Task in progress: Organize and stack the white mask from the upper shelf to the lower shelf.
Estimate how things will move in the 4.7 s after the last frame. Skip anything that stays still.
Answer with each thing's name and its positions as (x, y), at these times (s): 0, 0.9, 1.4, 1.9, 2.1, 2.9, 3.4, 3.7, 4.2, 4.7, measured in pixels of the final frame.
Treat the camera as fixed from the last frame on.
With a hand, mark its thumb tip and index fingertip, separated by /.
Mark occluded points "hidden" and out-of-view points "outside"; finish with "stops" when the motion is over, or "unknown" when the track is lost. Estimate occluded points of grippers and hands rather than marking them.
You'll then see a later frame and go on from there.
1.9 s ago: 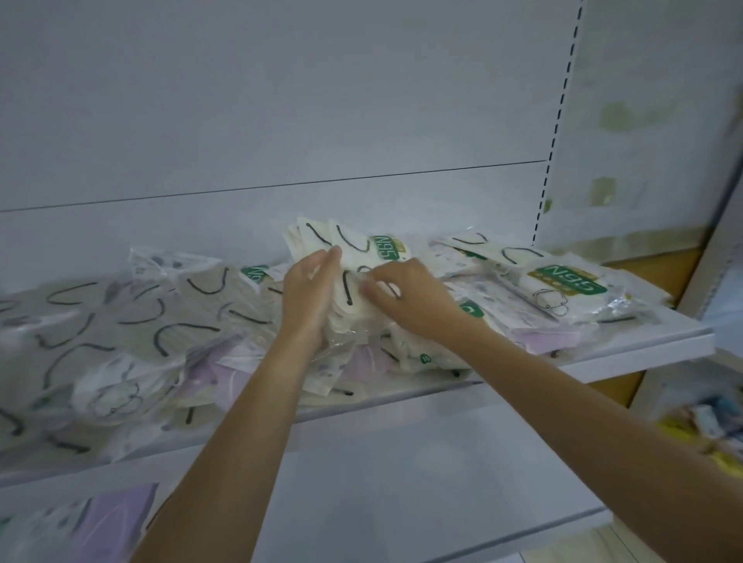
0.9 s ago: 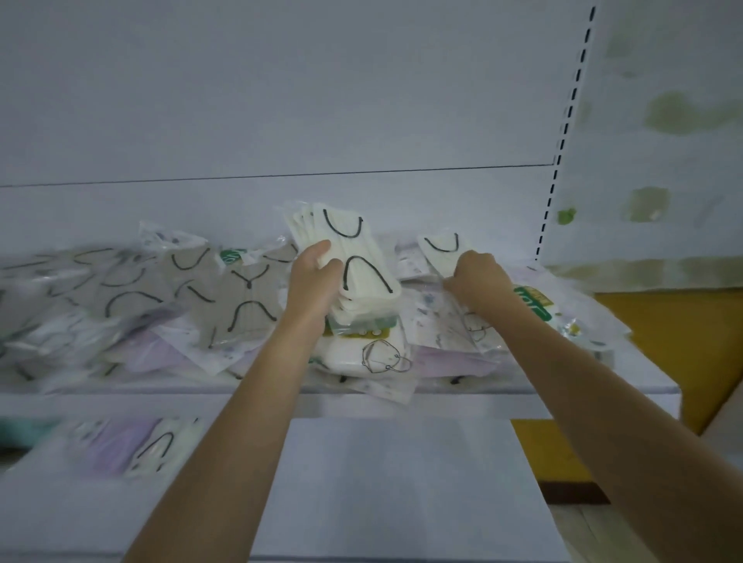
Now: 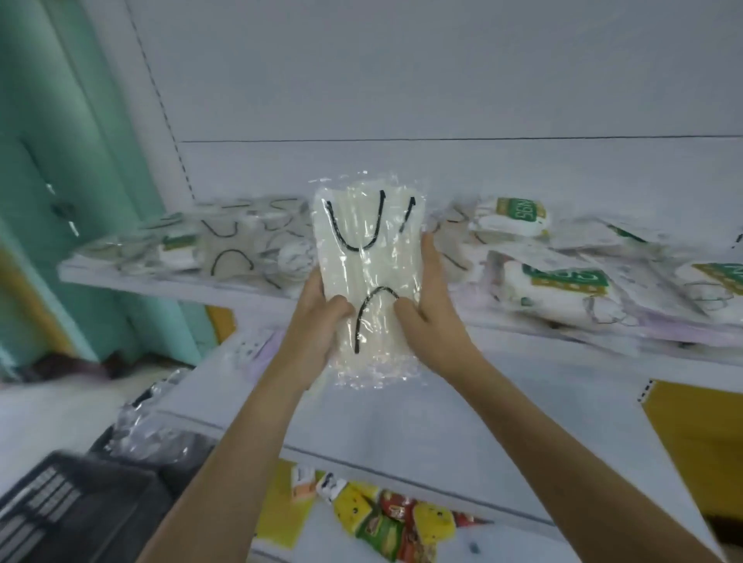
stack of white masks with black loops: (370, 276) (293, 394) (305, 361) (301, 367) stops
stack of gray masks: (229, 247) (229, 247) (229, 247) (229, 247) (229, 247) (229, 247) (218, 251) (173, 240) (101, 219) (48, 239)
left hand: (352, 312)/(352, 264) (265, 412)/(273, 394) (293, 373)/(293, 375) (268, 383)/(269, 369) (232, 425)/(240, 406) (180, 277)/(189, 258) (186, 250)/(196, 229) (131, 246)/(134, 221) (54, 237)/(51, 204) (2, 258)/(3, 229)
right hand: (394, 299)/(411, 231) (300, 404)/(320, 384) (305, 378)/(320, 364) (299, 400)/(312, 376) (274, 419)/(281, 392) (229, 261)/(229, 242) (243, 257)/(259, 243) (224, 204)/(233, 208) (74, 246)/(83, 214) (106, 264)/(110, 258)

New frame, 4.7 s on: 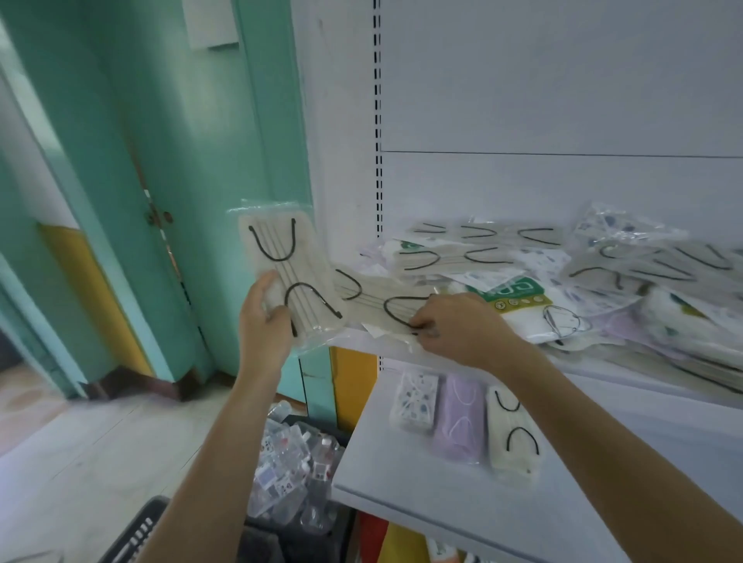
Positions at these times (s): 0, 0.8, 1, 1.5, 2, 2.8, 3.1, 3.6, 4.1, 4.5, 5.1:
stack of gray masks: (290, 275) (336, 273) (362, 268) (368, 283) (390, 267) (408, 250) (409, 249) (414, 255) (407, 250) (406, 249) (399, 220)
left hand: (278, 309)/(272, 266) (326, 285)/(318, 258) (334, 292)/(321, 252) (342, 305)/(344, 274) (371, 251)/(391, 259) (402, 277)/(396, 244) (401, 277)/(398, 244) (413, 246)/(410, 253) (397, 279)/(392, 246) (413, 243)/(394, 242) (403, 265)/(377, 223)
right hand: (416, 322)/(400, 310) (328, 311)/(322, 307) (404, 263)/(410, 241) (455, 235)/(453, 246) (440, 282)/(405, 273) (503, 227)/(500, 225) (502, 250)/(506, 251) (416, 221)/(415, 234) (479, 241)/(484, 238) (496, 202)/(489, 216) (457, 302)/(471, 279)

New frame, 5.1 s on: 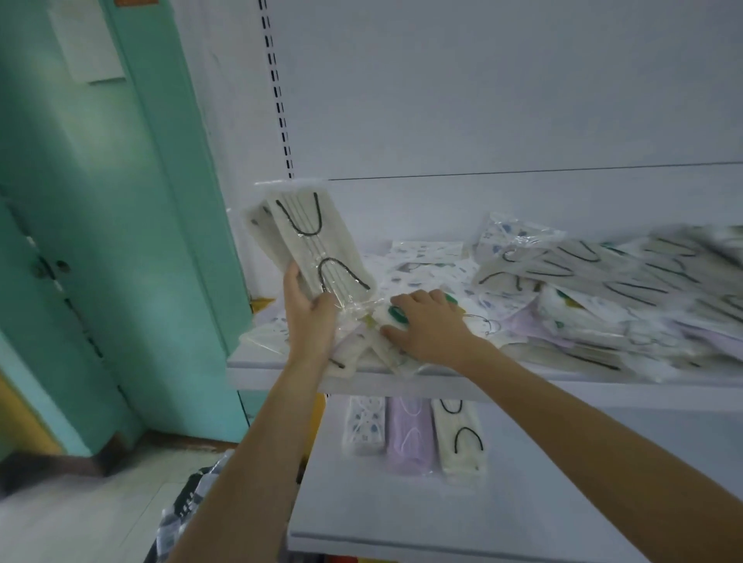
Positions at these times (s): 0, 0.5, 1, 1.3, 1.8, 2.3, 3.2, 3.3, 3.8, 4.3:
stack of gray masks: (319, 250) (382, 231) (525, 263) (523, 283) (516, 279) (502, 276) (534, 284) (535, 278) (584, 261) (575, 292)
left hand: (325, 297)/(294, 257) (378, 274)/(360, 201) (519, 303)/(504, 261) (520, 310)/(499, 284) (518, 318)/(475, 285) (508, 319)/(477, 282) (524, 317)/(494, 282) (522, 319)/(501, 278) (572, 296)/(563, 265) (549, 311)/(536, 305)
right hand: (382, 325)/(394, 300) (547, 295)/(573, 275) (582, 288)/(593, 299) (603, 251)/(642, 266) (550, 260)/(531, 241) (556, 234)/(545, 246) (662, 318)/(643, 289) (665, 308)/(649, 300) (668, 261)/(639, 263) (608, 333)/(566, 332)

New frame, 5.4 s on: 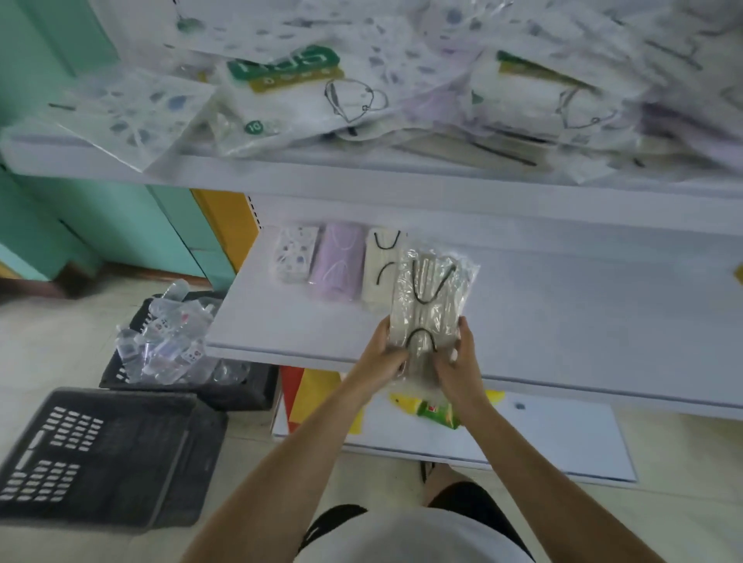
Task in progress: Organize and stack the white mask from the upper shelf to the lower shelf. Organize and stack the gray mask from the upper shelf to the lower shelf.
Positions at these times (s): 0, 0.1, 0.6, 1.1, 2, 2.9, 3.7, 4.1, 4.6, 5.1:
stack of gray masks: (427, 313) (439, 308) (436, 274) (445, 274) stops
left hand: (405, 358)/(407, 318) (427, 339)/(427, 304) (406, 307)/(409, 287) (397, 319)/(401, 290) (453, 207)/(476, 160) (742, 120)/(720, 87) (655, 92)/outside outside (728, 73)/(726, 14) outside
right hand: (440, 350)/(453, 316) (451, 331)/(462, 306) (452, 285)/(454, 273) (458, 298)/(460, 271) (638, 28)/outside (731, 130)/(723, 173) outside/(729, 123) outside outside outside

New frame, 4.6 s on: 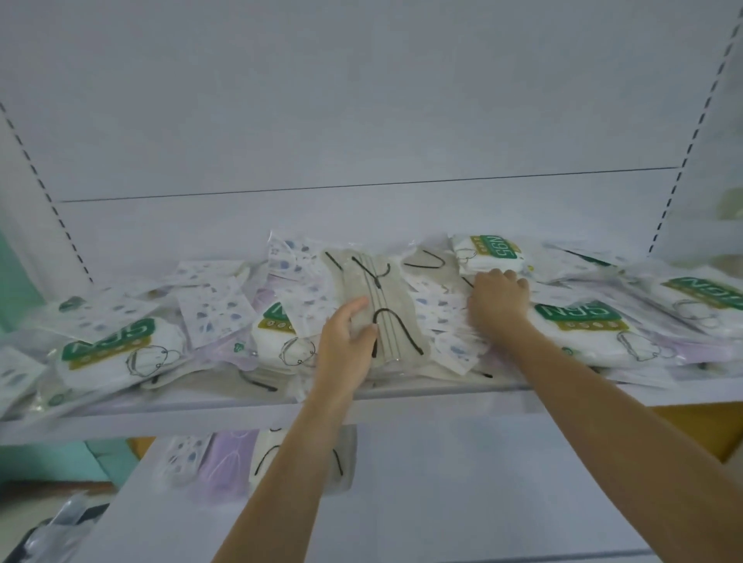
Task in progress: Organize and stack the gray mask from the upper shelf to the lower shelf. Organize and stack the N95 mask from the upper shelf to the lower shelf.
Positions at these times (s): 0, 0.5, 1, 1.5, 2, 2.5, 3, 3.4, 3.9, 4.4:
stack of gray masks: (381, 308) (387, 316) (382, 365) (324, 544) (342, 476) (329, 448) stops
bunch of blue-patterned white masks: (14, 377) (14, 377) (14, 377) (14, 377) (14, 377) (14, 377) (14, 377) (14, 377) (14, 377) outside
left hand: (371, 323)/(367, 290) (377, 301)/(382, 298) (357, 412)/(334, 343) outside/(296, 552) (315, 512)/(314, 486) (320, 495)/(319, 466) (317, 534)/(313, 499) outside (31, 494)/(35, 468) outside
right hand: (483, 290)/(483, 282) (420, 292)/(420, 300) (413, 392)/(420, 337) outside/(367, 530) (362, 502)/(364, 483) (343, 461)/(344, 450) (350, 498)/(343, 465) (207, 560)/(190, 517) (102, 452)/(88, 413) (54, 357)/(40, 333)

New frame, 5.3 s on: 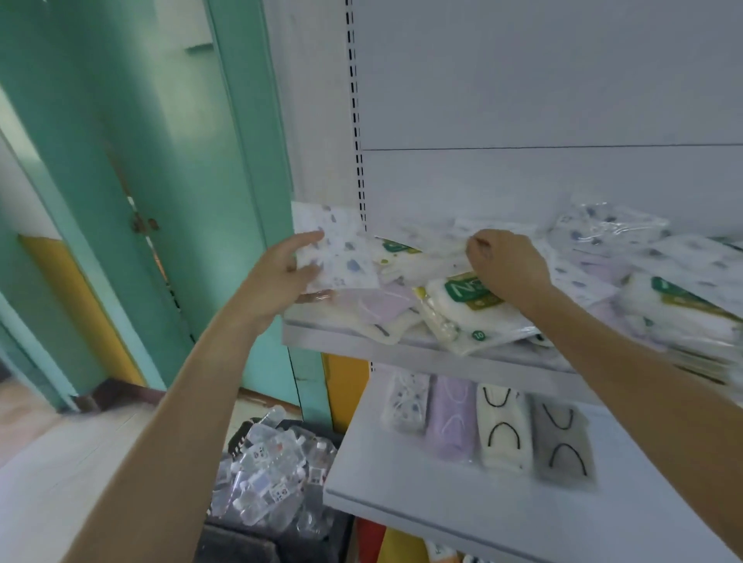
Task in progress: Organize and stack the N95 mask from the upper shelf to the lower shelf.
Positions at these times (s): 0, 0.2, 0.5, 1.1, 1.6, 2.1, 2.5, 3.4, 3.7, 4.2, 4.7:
bunch of blue-patterned white masks: (337, 247) (369, 245) (378, 255) (381, 266) (379, 256) (396, 248) (401, 228) (413, 237) (457, 211) (620, 262) (628, 258)
left hand: (320, 264)/(329, 233) (356, 251)/(359, 231) (369, 283)/(363, 256) (365, 253)/(372, 259) (362, 290)/(366, 250) (369, 277)/(377, 233) (389, 225)/(389, 208) (408, 243)/(396, 217) (463, 243)/(466, 237) (605, 282)/(595, 234) (648, 270)/(614, 264)
right hand: (477, 234)/(476, 255) (444, 219)/(429, 236) (409, 240)/(404, 232) (413, 232)/(407, 237) (514, 254)/(510, 234) (526, 207)/(523, 204) (511, 89)/(520, 86) (532, 199)/(523, 205) (452, 265)/(453, 260) (708, 307)/(719, 293) (670, 266)/(635, 285)

